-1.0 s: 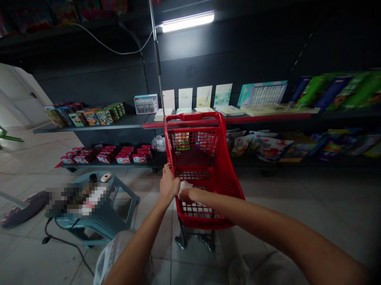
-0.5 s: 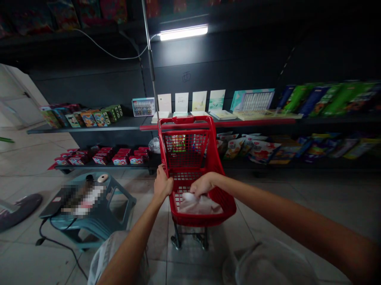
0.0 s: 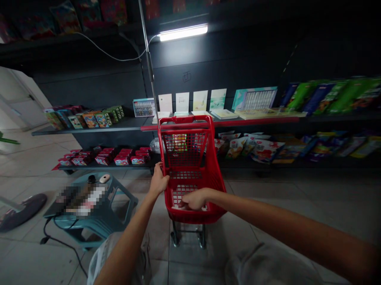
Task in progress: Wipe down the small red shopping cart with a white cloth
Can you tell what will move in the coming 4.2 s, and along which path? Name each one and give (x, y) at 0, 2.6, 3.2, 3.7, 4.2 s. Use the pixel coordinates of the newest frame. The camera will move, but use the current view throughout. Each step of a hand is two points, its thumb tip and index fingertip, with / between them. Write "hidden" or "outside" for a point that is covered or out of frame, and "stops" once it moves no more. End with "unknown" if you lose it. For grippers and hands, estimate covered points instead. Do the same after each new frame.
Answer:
small red shopping cart: (190, 170) (179, 166) (179, 167) (186, 168) (199, 162)
white cloth: hidden (177, 188) (244, 152) (233, 164) (222, 175)
left hand: (166, 177)/(164, 165) (184, 197)/(182, 197) (179, 196)/(179, 199) (177, 201)/(177, 203) (179, 189)/(177, 192)

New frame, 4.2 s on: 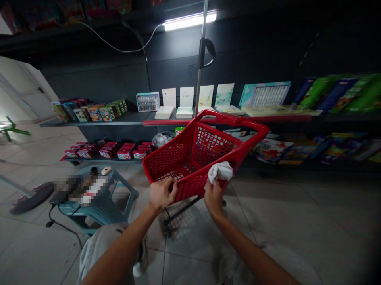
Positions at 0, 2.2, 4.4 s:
white cloth: (220, 172) hidden (216, 181)
left hand: (175, 183)/(174, 186) (170, 172)/(165, 179) (175, 175)/(170, 184)

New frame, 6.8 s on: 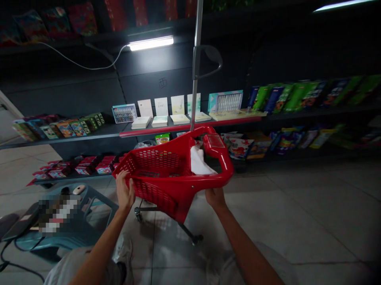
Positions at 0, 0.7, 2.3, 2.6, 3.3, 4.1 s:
small red shopping cart: (173, 174) (160, 168) (145, 169) (147, 169) (144, 171) (133, 180)
white cloth: (201, 162) (154, 168) (164, 190) (199, 168) (163, 169) (206, 171)
left hand: (131, 179)/(130, 173) (162, 198)/(166, 190) (119, 190)/(130, 191) (116, 190)/(127, 191) (111, 190)/(120, 193) (55, 186)/(72, 191)
right hand: (199, 179)/(199, 165) (155, 190)/(149, 180) (172, 185)/(161, 183) (200, 168)/(195, 159) (174, 184)/(166, 173) (214, 167)/(212, 169)

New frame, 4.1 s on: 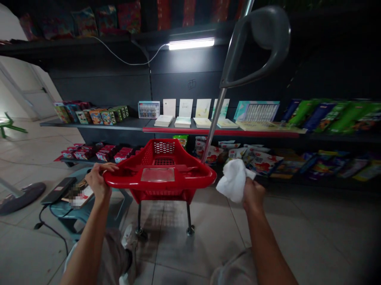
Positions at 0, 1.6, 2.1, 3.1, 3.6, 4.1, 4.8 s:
small red shopping cart: (164, 174) (180, 171) (182, 170) (180, 168) (182, 170) (182, 164) (183, 164)
white cloth: (234, 180) (221, 143) (189, 167) (216, 171) hidden hidden (165, 194)
left hand: (100, 166)/(112, 173) (164, 170)/(172, 166) (165, 183)/(175, 174) (163, 170)/(159, 160) (164, 167)/(161, 162) (169, 165)/(169, 161) (169, 164)/(170, 156)
right hand: (245, 177)/(240, 179) (226, 137)/(219, 131) (192, 169)/(187, 162) (220, 176)/(216, 174) unknown

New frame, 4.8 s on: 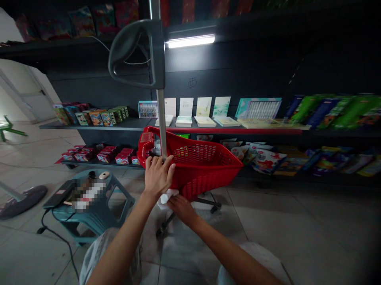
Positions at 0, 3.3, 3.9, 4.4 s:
small red shopping cart: (188, 165) (195, 168) (188, 167) (184, 165)
white cloth: (168, 196) (184, 199) (230, 169) (214, 179)
left hand: (174, 165)/(174, 156) (166, 163)/(166, 162) (160, 160)/(160, 157) (168, 171)/(161, 155)
right hand: (169, 203)/(166, 202) (180, 195)/(180, 194) (234, 176)/(232, 166) (222, 186)/(216, 175)

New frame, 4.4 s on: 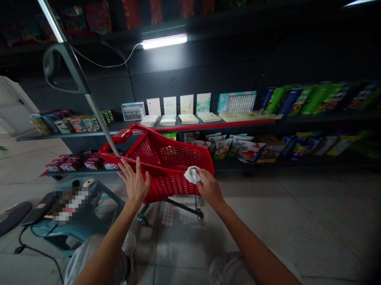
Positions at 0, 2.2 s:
white cloth: (192, 175) (204, 194)
left hand: (147, 172)/(138, 157) (160, 174)/(156, 163)
right hand: (200, 180)/(193, 171) (202, 187)/(204, 186)

